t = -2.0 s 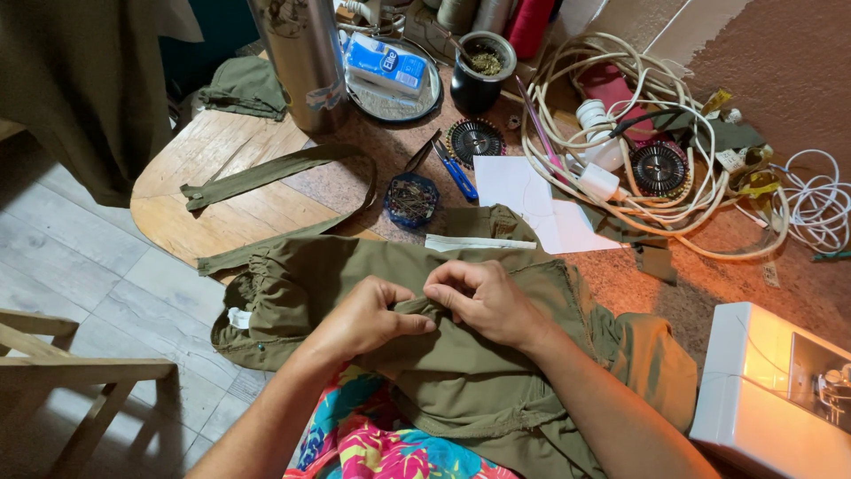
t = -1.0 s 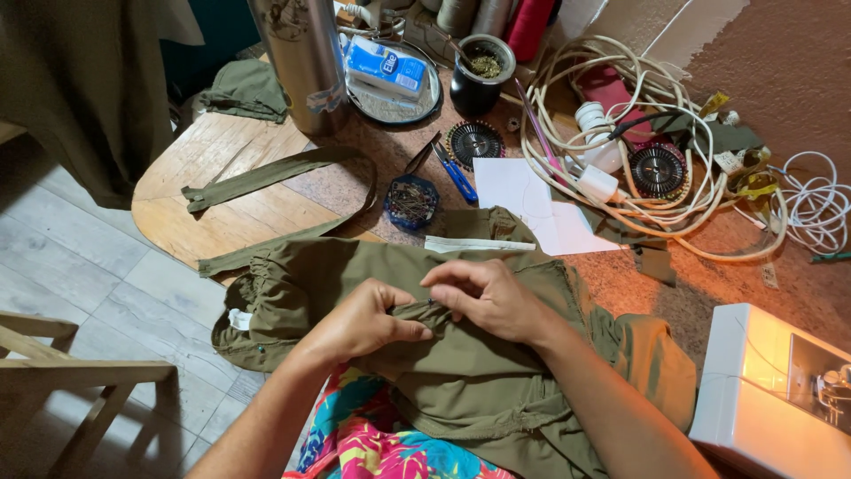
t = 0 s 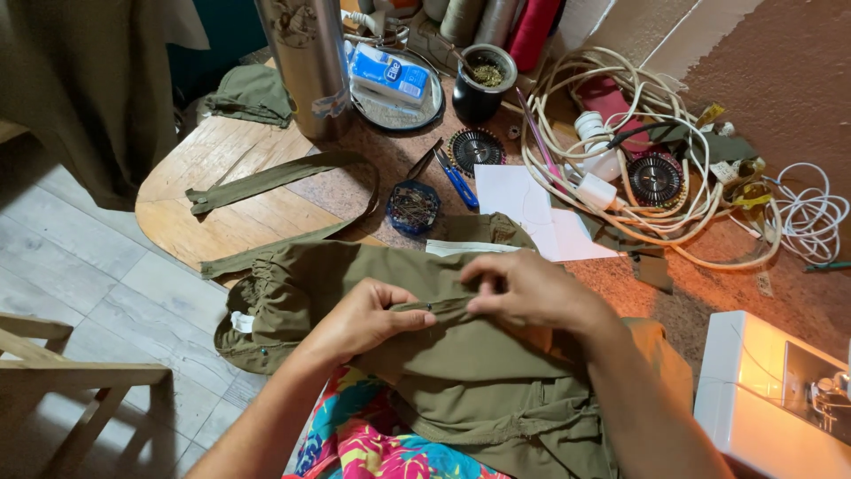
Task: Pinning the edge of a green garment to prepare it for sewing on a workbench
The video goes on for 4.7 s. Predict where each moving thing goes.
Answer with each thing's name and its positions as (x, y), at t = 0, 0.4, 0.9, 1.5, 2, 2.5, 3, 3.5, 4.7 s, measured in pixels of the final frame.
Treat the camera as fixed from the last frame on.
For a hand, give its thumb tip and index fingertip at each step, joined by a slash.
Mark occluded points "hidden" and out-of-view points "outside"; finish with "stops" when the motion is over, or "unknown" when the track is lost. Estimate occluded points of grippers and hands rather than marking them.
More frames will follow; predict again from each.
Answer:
sewing pin with teal head: hidden hidden hidden (411, 206) (454, 170) (531, 270) (481, 286) stops
left hand: (435, 327)/(432, 327) (431, 327)/(424, 327) (433, 317)/(434, 319) (435, 322)/(438, 320) (434, 322)/(439, 322) (465, 314)/(466, 308) (474, 307)/(471, 304) stops
right hand: (470, 311)/(460, 286) (434, 216)/(433, 211) (394, 212)/(406, 212) (412, 206)/(409, 194) (456, 170)/(456, 155) (540, 267)/(538, 252) (487, 284)/(490, 274) stops

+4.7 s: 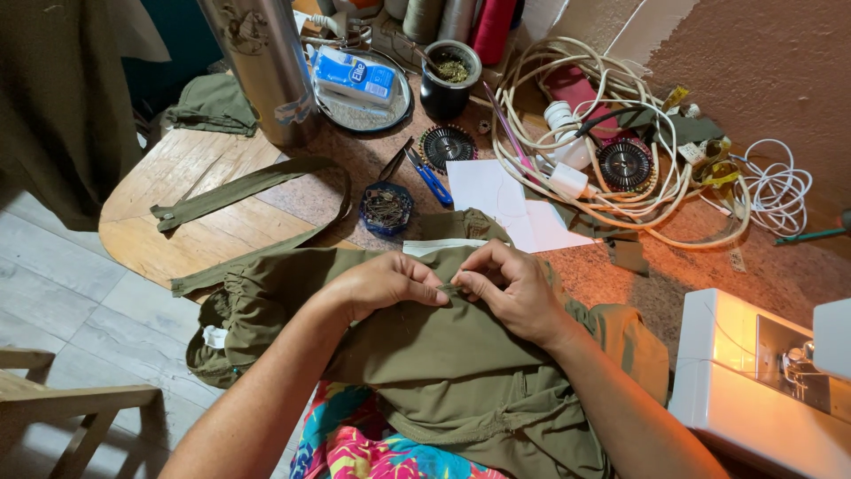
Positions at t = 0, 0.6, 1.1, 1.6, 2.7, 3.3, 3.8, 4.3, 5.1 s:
left hand: (448, 302)/(446, 300) (447, 303)/(442, 302) (447, 303)/(444, 301) (445, 305)/(442, 301) (457, 319)/(458, 310) (454, 322)/(457, 312) (453, 322)/(458, 312) (450, 323)/(448, 318) (451, 308)/(445, 314)
right hand: (458, 275)/(460, 268) (455, 284)/(457, 278) (458, 273)/(454, 270) (455, 270)/(458, 269) (445, 273)/(450, 276) (447, 274)/(450, 280) (448, 276)/(451, 282) (447, 273)/(449, 278) (450, 286)/(455, 289)

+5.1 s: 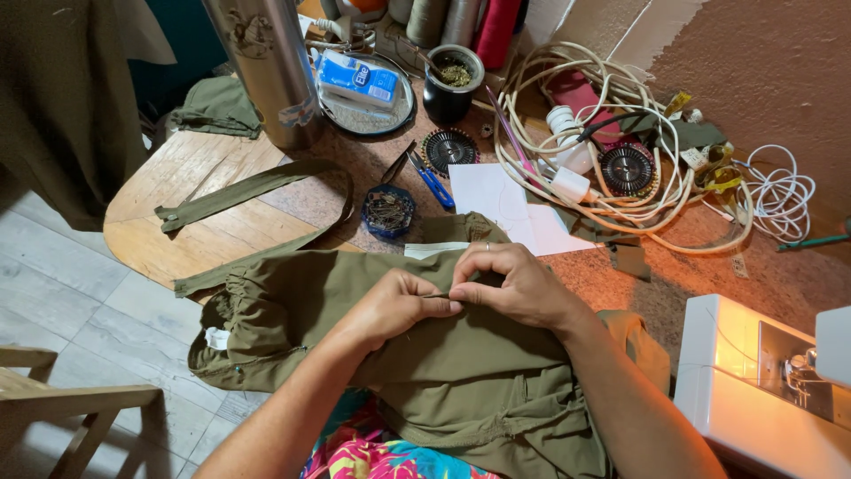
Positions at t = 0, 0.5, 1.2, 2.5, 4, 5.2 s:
left hand: (452, 312)/(446, 317) (462, 321)/(456, 317) (457, 325)/(455, 318) (453, 325)/(443, 330) (459, 328)/(457, 322) (455, 334)/(456, 327)

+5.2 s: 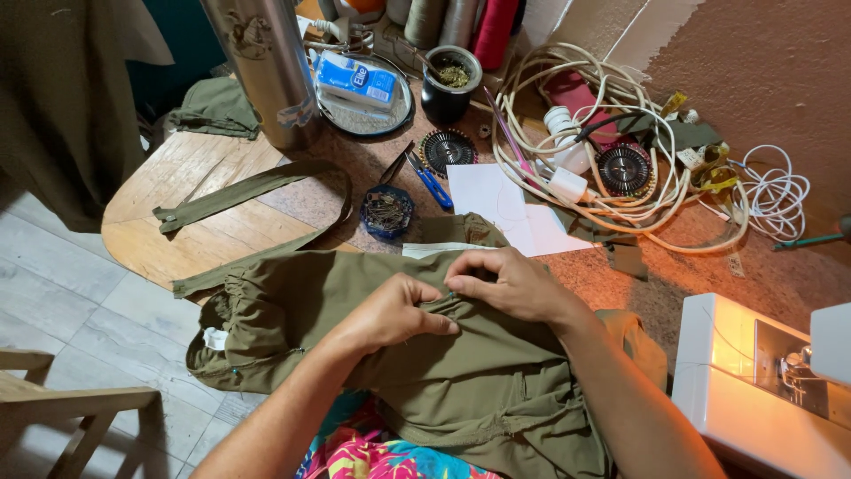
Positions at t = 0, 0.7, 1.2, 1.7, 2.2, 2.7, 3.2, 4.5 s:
olive green garment: (435, 351) (434, 351) (434, 350) (434, 349) (432, 347) (417, 334) (416, 345) (401, 342)
left hand: (454, 333)/(455, 326) (438, 296)/(445, 298) (451, 299)/(453, 297) (457, 305)/(453, 301) (381, 349)/(374, 347) (333, 328)/(324, 334) (307, 341)/(270, 317) (369, 251)/(363, 224)
right hand: (450, 282)/(445, 285) (463, 285)/(450, 287) (459, 325)/(442, 254) (467, 340)/(440, 268) (504, 275)/(498, 239) (548, 217)/(542, 211) (487, 308)/(498, 276) (392, 208)/(397, 204)

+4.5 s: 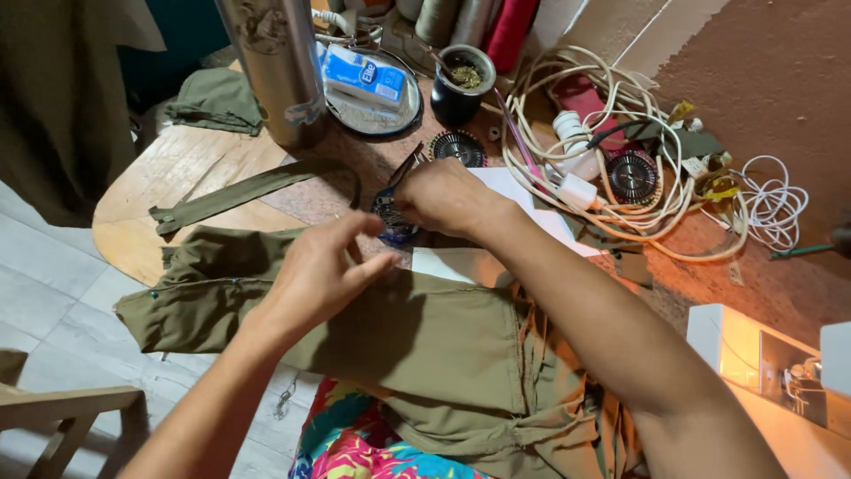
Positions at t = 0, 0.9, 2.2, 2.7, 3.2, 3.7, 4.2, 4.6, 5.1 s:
olive green garment: (412, 349) (412, 349) (436, 359) stops
sewing pin with pale head: hidden (512, 280) (487, 283) (477, 291) (468, 296) (463, 297) (463, 297) (464, 288) (461, 285)
left hand: (388, 261)/(382, 232) (505, 288)/(506, 281) (441, 310)/(438, 293) (458, 314)/(457, 305) (462, 311)/(457, 305) (460, 304)/(451, 300) (462, 304)/(451, 300) (468, 317)/(460, 310) (461, 321)/(455, 311)
right hand: (406, 213)/(411, 209) (515, 283)/(510, 267) (488, 288)/(489, 278) (480, 292)/(482, 284) (473, 295)/(474, 287) (466, 296)/(463, 290) (468, 299)/(470, 297) (468, 285)/(466, 282) (461, 280)/(460, 281)

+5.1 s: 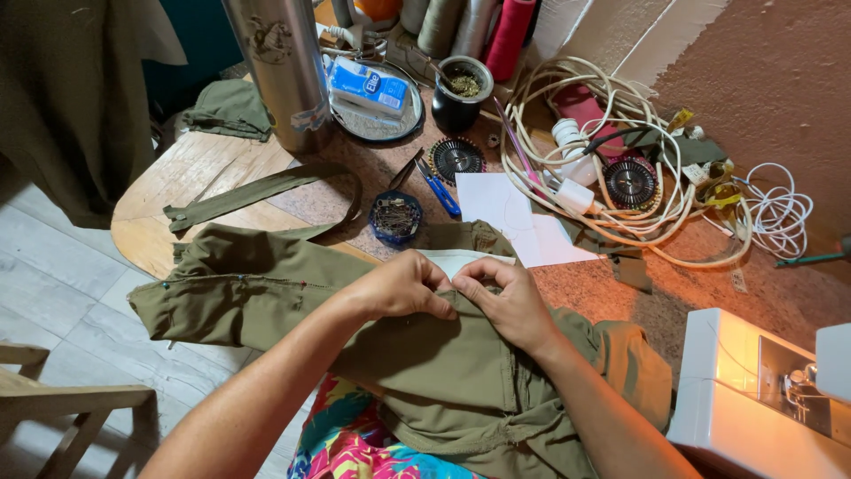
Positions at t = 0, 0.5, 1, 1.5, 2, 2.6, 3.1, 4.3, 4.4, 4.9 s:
sewing pin with pale head: (452, 283) (451, 288) (452, 300) (453, 301) (456, 299) stops
left hand: (453, 319)/(448, 310) (452, 319)/(446, 313) (455, 317)/(443, 318) (455, 315)/(446, 316) (454, 320)/(445, 318) (459, 331)/(446, 324) (457, 331)/(443, 327) (467, 324)/(453, 321) (463, 327)/(451, 323) (468, 331)/(455, 322)
right hand: (452, 279)/(452, 280) (453, 286)/(454, 286) (457, 297)/(463, 294) (458, 300)/(466, 303) (461, 298)/(458, 297) (458, 284)/(454, 284) (453, 288)/(451, 290) (460, 291)/(456, 280) (463, 291)/(454, 287) (463, 292)/(451, 293)

